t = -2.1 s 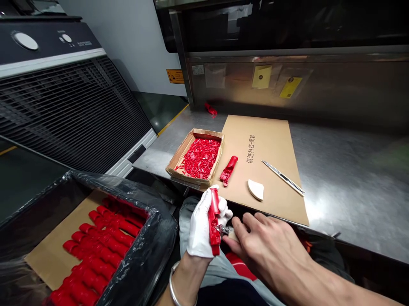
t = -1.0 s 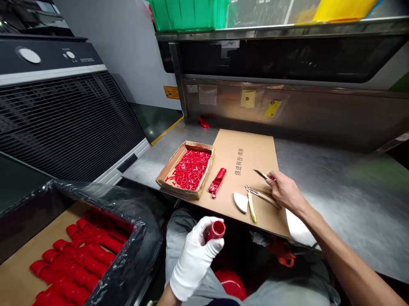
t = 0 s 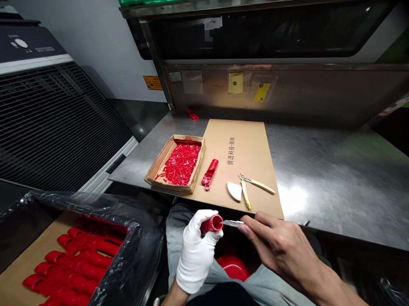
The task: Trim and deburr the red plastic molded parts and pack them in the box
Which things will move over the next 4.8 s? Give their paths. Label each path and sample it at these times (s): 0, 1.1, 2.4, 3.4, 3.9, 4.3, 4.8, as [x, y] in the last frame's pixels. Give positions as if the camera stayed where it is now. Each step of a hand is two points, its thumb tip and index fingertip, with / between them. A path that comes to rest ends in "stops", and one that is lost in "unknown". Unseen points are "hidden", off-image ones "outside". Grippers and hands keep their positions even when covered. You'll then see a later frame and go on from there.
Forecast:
red plastic molded part: [213, 224] [218, 227] [217, 230] [216, 211] [229, 170] [227, 181] [227, 181]
red plastic molded part: [210, 173] [210, 173] [210, 173] [210, 173] [210, 173] [220, 159] [222, 218]
slim metal utility knife: [237, 224] [236, 221] [240, 226] [237, 208] [260, 179] [287, 184] [283, 217]
left hand: [221, 227]/[217, 216] [225, 229]/[218, 220] [216, 236]/[225, 227] [216, 212]/[217, 201] [229, 174]/[223, 167] [221, 160]/[217, 160] [227, 222]/[222, 210]
right hand: [247, 229]/[242, 227] [230, 222]/[231, 226] [247, 229]/[241, 222] [226, 208]/[224, 201] [243, 181]/[247, 182] [255, 185]/[251, 189] [267, 224]/[257, 208]

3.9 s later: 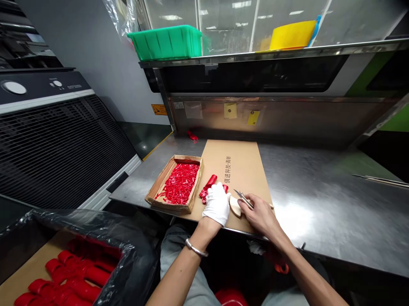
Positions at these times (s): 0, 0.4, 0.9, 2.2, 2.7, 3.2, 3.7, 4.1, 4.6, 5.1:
red plastic molded part: [224, 190] [222, 200] stops
red plastic molded part: [208, 187] [218, 179] [222, 236] [218, 243] [224, 246] [221, 251] [224, 254] [221, 251] [221, 252] [216, 261]
slim metal utility knife: [245, 200] [254, 205] [249, 236] [236, 252] [244, 252] [243, 246] [242, 252] [240, 253] [243, 249] [249, 213]
left hand: [226, 193]/[220, 186] [218, 179]/[215, 180] [222, 244]/[217, 230] [220, 245]/[213, 240] [220, 253]/[221, 241] [223, 261]/[224, 253] [220, 266]/[228, 260] [223, 259]/[221, 247] [227, 262]/[221, 250] [225, 269]/[223, 262]
right hand: [239, 201]/[243, 202] [248, 205]/[246, 209] [260, 246]/[249, 229] [245, 261]/[236, 249] [232, 247]/[230, 254] [252, 251]/[244, 242] [250, 256]/[244, 244] [248, 258]/[241, 247] [235, 259]/[245, 263] [243, 216]/[244, 219]

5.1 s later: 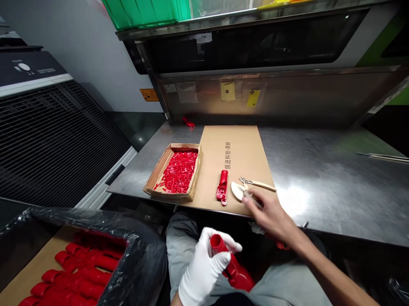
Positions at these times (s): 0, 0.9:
red plastic molded part: [220, 251] [199, 244]
slim metal utility knife: [252, 198] [268, 190]
left hand: [230, 253]/[226, 247] [198, 215]/[206, 227]
right hand: [246, 201]/[247, 204] [236, 198]/[237, 188]

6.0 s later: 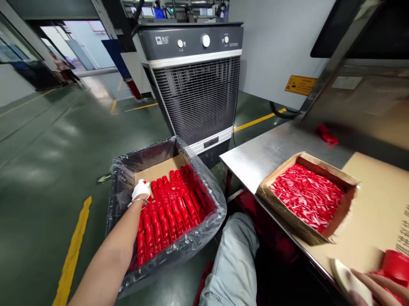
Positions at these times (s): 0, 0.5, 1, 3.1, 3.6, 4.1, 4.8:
red plastic molded part: [393, 270] [384, 277] outside outside outside outside outside
white wedge-shaped sponge: [350, 283] [350, 283] [350, 283] outside outside outside outside

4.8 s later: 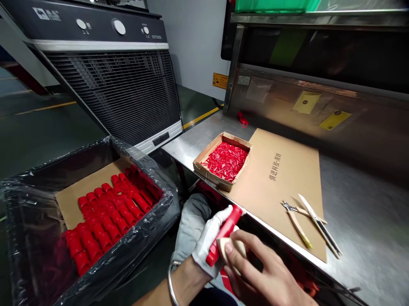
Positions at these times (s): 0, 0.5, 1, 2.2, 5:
white wedge-shaped sponge: [230, 249] [237, 238] [239, 233] [227, 247] [254, 201]
left hand: [234, 208]/[232, 231] [234, 207]/[238, 219] [234, 206]/[235, 222] [234, 206]/[233, 217] unknown
right hand: [239, 255]/[229, 235] [239, 249]/[230, 231] [238, 250]/[229, 231] [234, 247]/[221, 229] unknown

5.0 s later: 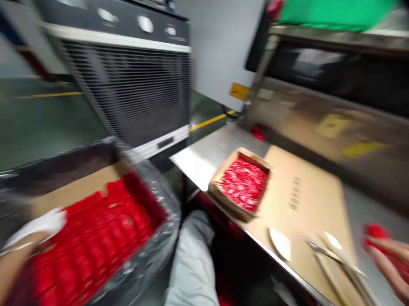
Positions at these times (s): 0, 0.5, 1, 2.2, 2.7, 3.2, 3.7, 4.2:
red plastic molded part: [400, 265] [402, 262] [352, 301] hidden [233, 271] [236, 273] [245, 273] [261, 287]
cream-handled cutting pliers: [329, 263] [329, 263] [329, 263] [329, 263] [329, 263] [329, 263] [332, 259] outside
slim metal utility knife: [348, 265] [348, 265] [348, 265] [350, 264] [346, 225] [403, 292] outside outside

